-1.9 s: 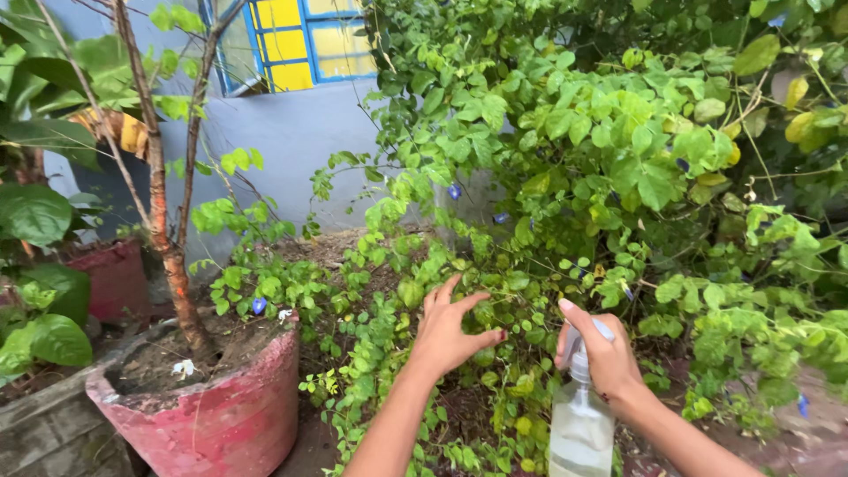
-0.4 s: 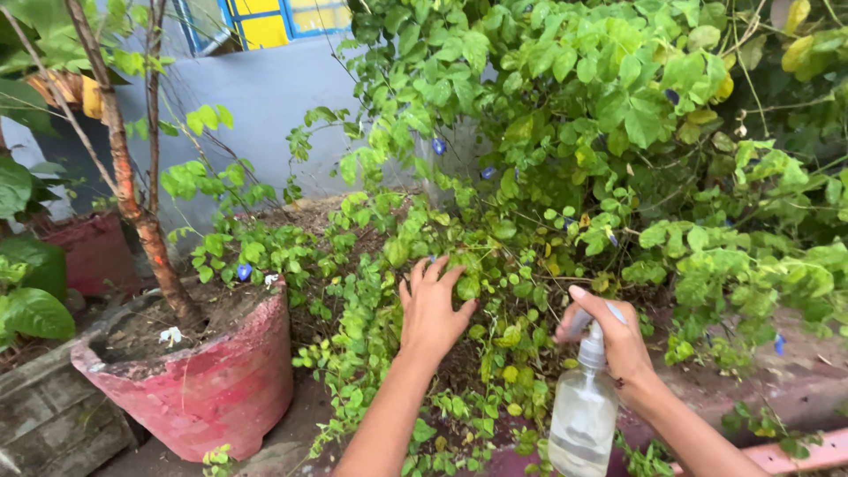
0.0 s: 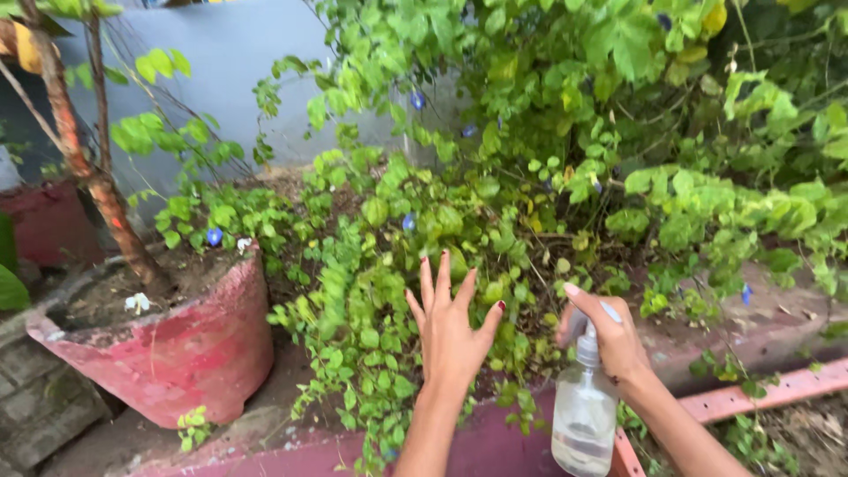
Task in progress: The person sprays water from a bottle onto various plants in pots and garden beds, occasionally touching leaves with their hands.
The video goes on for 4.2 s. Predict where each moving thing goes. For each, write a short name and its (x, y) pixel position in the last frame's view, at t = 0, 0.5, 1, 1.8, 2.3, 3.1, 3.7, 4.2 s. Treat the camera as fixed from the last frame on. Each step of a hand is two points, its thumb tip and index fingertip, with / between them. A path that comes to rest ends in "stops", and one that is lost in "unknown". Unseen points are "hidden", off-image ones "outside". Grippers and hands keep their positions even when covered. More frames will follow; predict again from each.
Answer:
clear plastic spray bottle: (586, 394) (601, 415) (589, 423) (571, 447) (582, 432) (591, 448) (591, 427) (565, 399)
left hand: (499, 308)/(473, 273) (494, 362)/(479, 316) (471, 359)/(462, 317) (442, 347)/(444, 326) (450, 356)/(450, 334) (454, 358)/(453, 337) (464, 361)/(456, 338) (498, 352)/(486, 340)
right hand: (574, 291)/(565, 332) (585, 300)/(571, 340) (563, 315)/(557, 356) (537, 344)/(530, 386) (556, 327)/(549, 376) (553, 345)/(548, 384) (572, 332)/(565, 372) (528, 316)/(550, 327)

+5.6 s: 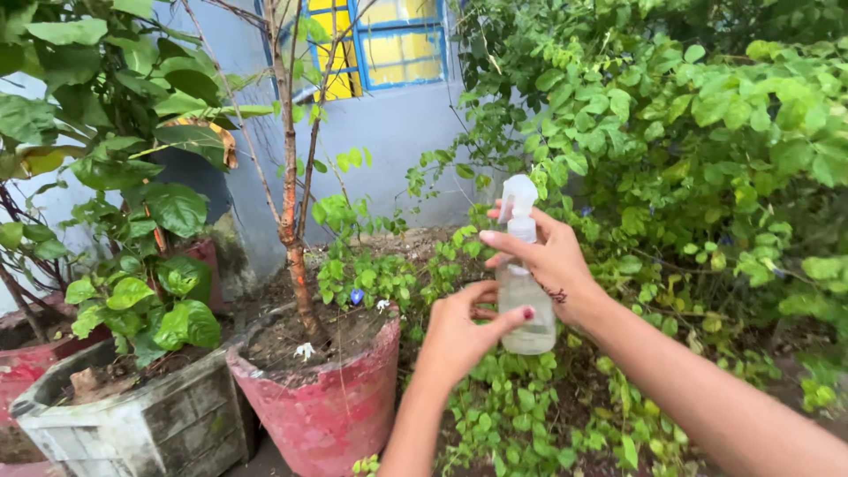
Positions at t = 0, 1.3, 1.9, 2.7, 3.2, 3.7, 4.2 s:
clear plastic spray bottle: (523, 276) (487, 259) (489, 250) (483, 267) (488, 270) (483, 266) (488, 258)
left hand: (526, 315)/(503, 287) (426, 276)/(421, 255) (417, 264)/(410, 259) (427, 278)/(426, 259) (422, 268)/(414, 255) (419, 273)/(413, 255) (422, 275)/(415, 256)
right hand: (489, 239)/(494, 213) (446, 234)/(439, 225) (456, 233)/(456, 221) (447, 244)/(446, 242) (451, 246)/(451, 245) (443, 244)/(443, 235) (453, 232)/(454, 230)

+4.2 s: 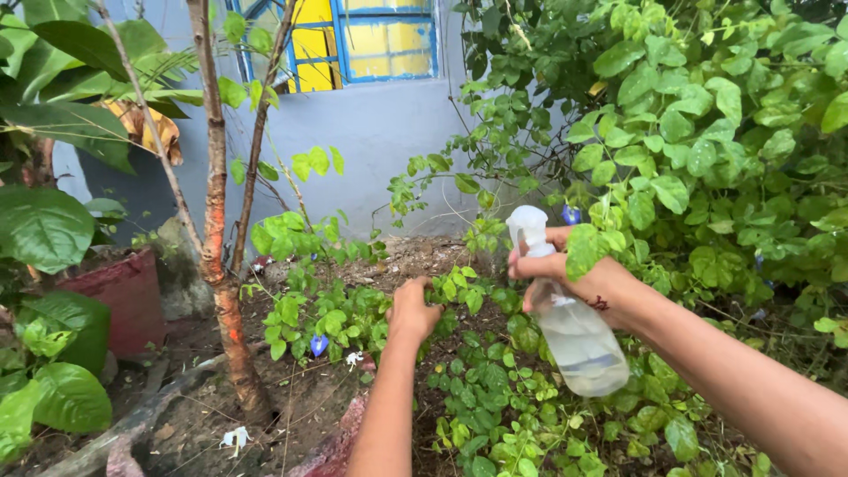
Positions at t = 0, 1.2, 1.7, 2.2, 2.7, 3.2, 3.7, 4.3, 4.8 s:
clear plastic spray bottle: (568, 310) (570, 340) (571, 344) (567, 343) (526, 336) (432, 331) (419, 340) (420, 339) (479, 326)
left hand: (441, 311)/(430, 285) (433, 320)/(423, 292) (435, 322)/(424, 295) (445, 318)/(434, 291) (429, 308)/(419, 287) (323, 299)/(325, 277) (314, 330)/(334, 315) (329, 329)/(347, 313) (407, 309)/(413, 295)
right hand: (515, 270)/(509, 265) (510, 302)/(513, 299) (508, 304)/(517, 304) (506, 301)/(506, 291) (464, 296)/(464, 289) (376, 300)/(388, 303) (368, 301)/(375, 314) (366, 297)/(383, 306) (416, 275)/(433, 271)

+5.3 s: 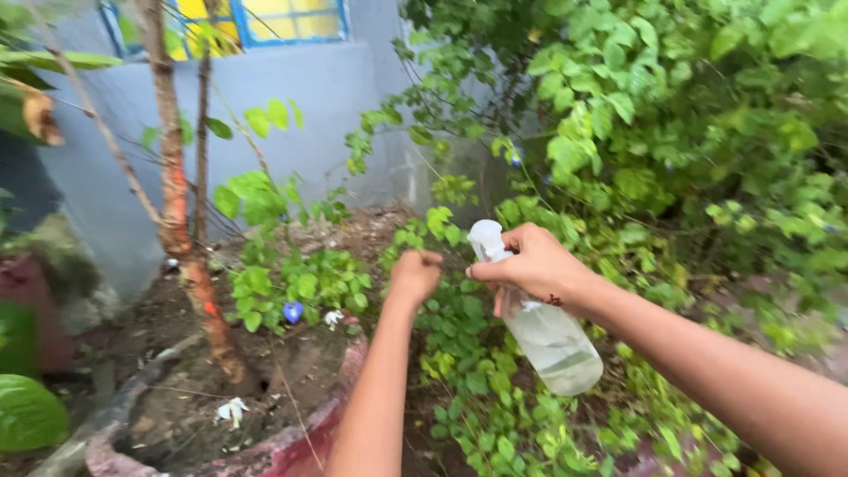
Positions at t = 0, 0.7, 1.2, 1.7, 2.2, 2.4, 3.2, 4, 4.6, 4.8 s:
clear plastic spray bottle: (538, 318) (697, 347) (719, 424) outside outside outside outside outside outside outside
left hand: (437, 268)/(440, 257) (472, 277)/(466, 285) (527, 316)/(502, 314) (522, 376)/(537, 346) (534, 410)/(530, 395) (536, 415)/(533, 400) (541, 408)/(538, 399) (534, 417)/(533, 408) (589, 408)/(574, 397) (597, 402)/(583, 393)
right hand: (471, 273)/(487, 280) (627, 305)/(627, 307) (665, 367)/(652, 371) (658, 429)/(663, 443) (651, 454)/(656, 451) (645, 466)/(658, 469) outside outside outside outside

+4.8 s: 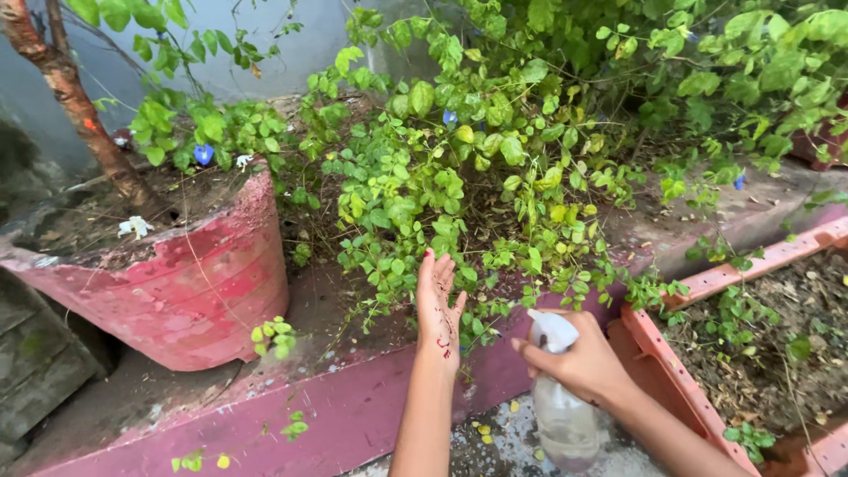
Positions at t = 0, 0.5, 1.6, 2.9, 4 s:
clear plastic spray bottle: (562, 396) (569, 408) (511, 446) outside outside
left hand: (428, 254)/(443, 254) (394, 261)/(411, 261) (344, 323)/(359, 319) (375, 333)/(397, 346) (411, 359)/(417, 353)
right hand: (515, 345)/(535, 359) (523, 345)/(538, 351) (470, 380)/(486, 385) (457, 427)/(485, 436) (486, 416)/(494, 448)

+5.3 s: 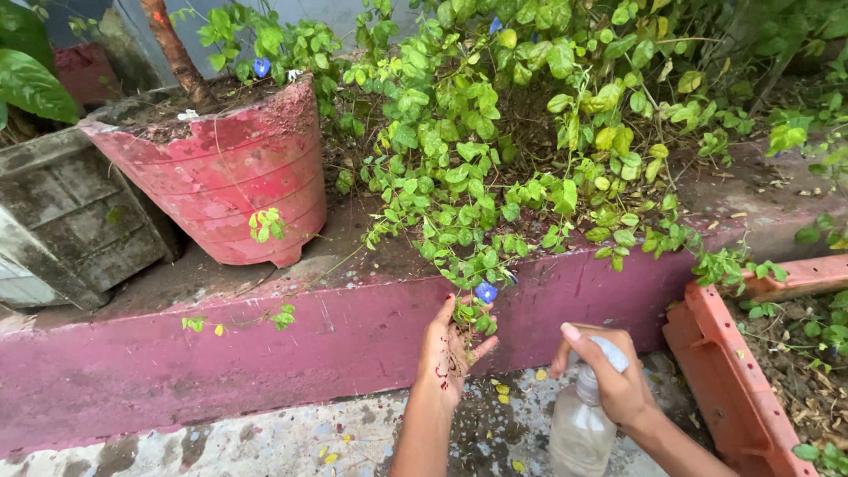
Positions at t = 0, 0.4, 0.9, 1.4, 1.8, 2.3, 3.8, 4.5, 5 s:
clear plastic spray bottle: (584, 415) (577, 402) (548, 392) (554, 387) (568, 384) (560, 382) (582, 321) outside outside
left hand: (447, 297)/(472, 298) (442, 284)/(460, 292) (423, 275)/(437, 285) (431, 273)/(442, 273) (429, 274)/(441, 276) (426, 274)/(438, 276) (529, 251)/(483, 217) outside outside
right hand: (572, 332)/(564, 373) (570, 322)/(558, 350) (533, 312)/(529, 349) (550, 307)/(537, 332) (574, 295)/(554, 327) (555, 300)/(547, 337) (555, 225)/(576, 252) outside outside

